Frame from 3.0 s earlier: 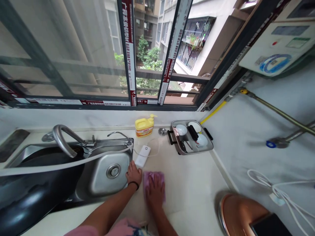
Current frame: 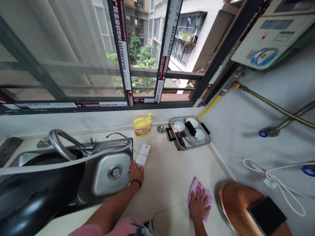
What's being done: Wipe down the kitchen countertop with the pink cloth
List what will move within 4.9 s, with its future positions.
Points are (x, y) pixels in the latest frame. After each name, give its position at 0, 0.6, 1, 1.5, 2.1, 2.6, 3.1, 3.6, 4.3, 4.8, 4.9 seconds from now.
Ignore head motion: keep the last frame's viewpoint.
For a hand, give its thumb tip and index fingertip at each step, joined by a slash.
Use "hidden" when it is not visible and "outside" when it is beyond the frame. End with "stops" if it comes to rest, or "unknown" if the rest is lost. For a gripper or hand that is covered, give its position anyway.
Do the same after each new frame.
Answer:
pink cloth: (200, 197) (186, 203) (175, 189) (193, 197) (154, 189) (162, 165) (202, 193) (154, 196) (156, 195) (201, 211) (197, 205)
right hand: (193, 193)/(198, 187) (180, 203)/(182, 194) (168, 188)/(171, 181) (187, 194)/(190, 186) (147, 192)/(147, 181) (157, 166)/(158, 158) (195, 189)/(200, 184) (148, 199)/(149, 188) (150, 197)/(152, 186) (193, 207)/(199, 200) (189, 200)/(196, 194)

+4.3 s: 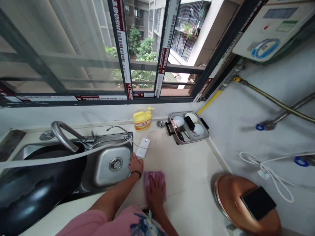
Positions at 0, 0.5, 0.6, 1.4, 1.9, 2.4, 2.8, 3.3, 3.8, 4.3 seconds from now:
pink cloth: (155, 186) (198, 200) (193, 195) (191, 179) (158, 183) (181, 164) (168, 174) (183, 191) (181, 188) (166, 179)
right hand: (150, 186)/(152, 177) (190, 196)/(196, 190) (187, 190)/(193, 185) (186, 176)/(190, 171) (154, 185)/(153, 176) (176, 163)/(179, 159) (164, 174)/(165, 167) (177, 190)/(182, 183) (175, 188)/(177, 180) (161, 181)/(163, 173)

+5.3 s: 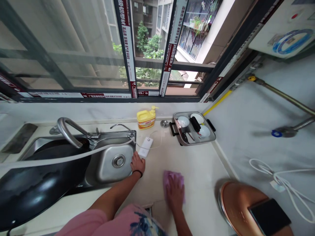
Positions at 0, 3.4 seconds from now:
pink cloth: (174, 186) (150, 182)
left hand: (141, 160)/(136, 152) (150, 195)/(153, 179)
right hand: (168, 186)/(169, 177) outside

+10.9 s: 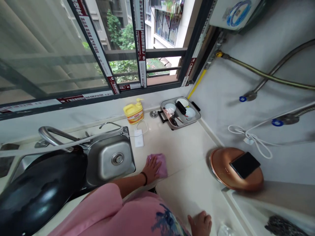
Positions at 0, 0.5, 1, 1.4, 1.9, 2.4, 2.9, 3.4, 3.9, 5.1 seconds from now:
pink cloth: (157, 166) (161, 152) (147, 175) (157, 149) (145, 169) (148, 167) (113, 189) (172, 177) (159, 150) (169, 162)
left hand: (160, 176)/(161, 163) (165, 159)/(163, 149) (148, 186)/(151, 172) (161, 155)/(160, 146) (147, 177)/(147, 164) (151, 178)/(151, 165) (116, 197)/(114, 185) (173, 191)/(176, 178) (162, 156)/(161, 146) (172, 174)/(171, 161)

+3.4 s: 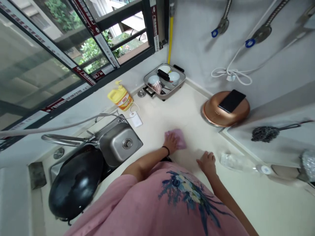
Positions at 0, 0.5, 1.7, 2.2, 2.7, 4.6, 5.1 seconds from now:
pink cloth: (175, 139) (158, 122) (169, 129) (170, 127) (177, 137) (159, 142) (152, 137)
clear plastic bottle: (237, 163) (237, 163) (237, 163) (237, 163) (237, 163) hidden (196, 154)
left hand: (179, 148)/(178, 138) (162, 126)/(158, 119) (174, 137)/(171, 128) (173, 133)/(171, 125) (181, 145)/(179, 136) (162, 149)/(161, 140) (156, 143)/(153, 135)

